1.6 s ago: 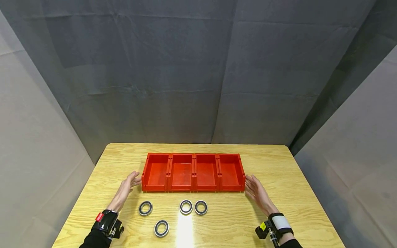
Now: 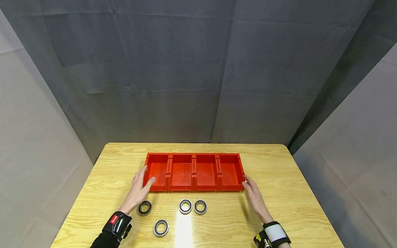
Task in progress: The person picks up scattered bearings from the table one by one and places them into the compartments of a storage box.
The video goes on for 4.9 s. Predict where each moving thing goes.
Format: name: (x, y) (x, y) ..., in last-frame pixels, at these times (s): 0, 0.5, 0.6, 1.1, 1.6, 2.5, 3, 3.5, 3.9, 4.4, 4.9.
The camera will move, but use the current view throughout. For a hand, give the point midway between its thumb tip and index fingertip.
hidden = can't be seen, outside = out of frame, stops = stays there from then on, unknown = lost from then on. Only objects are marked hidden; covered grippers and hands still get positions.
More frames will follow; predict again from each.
left hand: (153, 170) (164, 170) (166, 170) (171, 169) (174, 169) (175, 172) (175, 173) unknown
right hand: (245, 177) (232, 183) (229, 185) (215, 198) (206, 207) (199, 209) (197, 208) (198, 207) (198, 207) (199, 207) (202, 207)

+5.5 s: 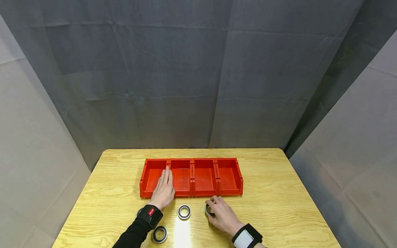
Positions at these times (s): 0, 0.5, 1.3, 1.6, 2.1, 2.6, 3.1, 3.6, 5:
black and silver ring bearing: (211, 209) (219, 200) (229, 184) (232, 179) (230, 177) (229, 177) (228, 179) stops
right hand: (209, 208) (217, 199) (226, 184) (229, 179) (228, 175) (226, 176) (226, 179) (225, 181) (225, 176)

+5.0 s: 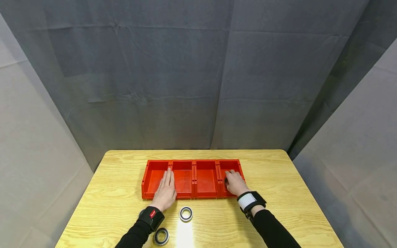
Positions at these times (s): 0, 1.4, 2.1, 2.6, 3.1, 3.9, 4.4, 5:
left hand: (176, 180) (176, 180) (178, 181) (186, 190) (190, 203) (195, 213) stops
right hand: (227, 177) (240, 172) stops

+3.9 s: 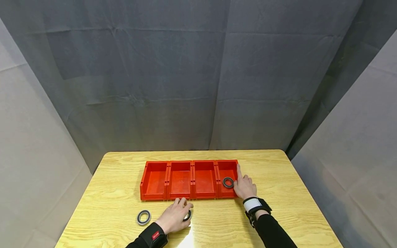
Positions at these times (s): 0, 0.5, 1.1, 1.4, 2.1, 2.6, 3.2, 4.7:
black and silver ring bearing: (185, 214) (185, 215) (185, 214) (185, 214) (185, 215) (186, 215) (188, 213) (201, 186)
left hand: (193, 214) (192, 216) (192, 216) (192, 216) (191, 216) (191, 218) (193, 214) (205, 187)

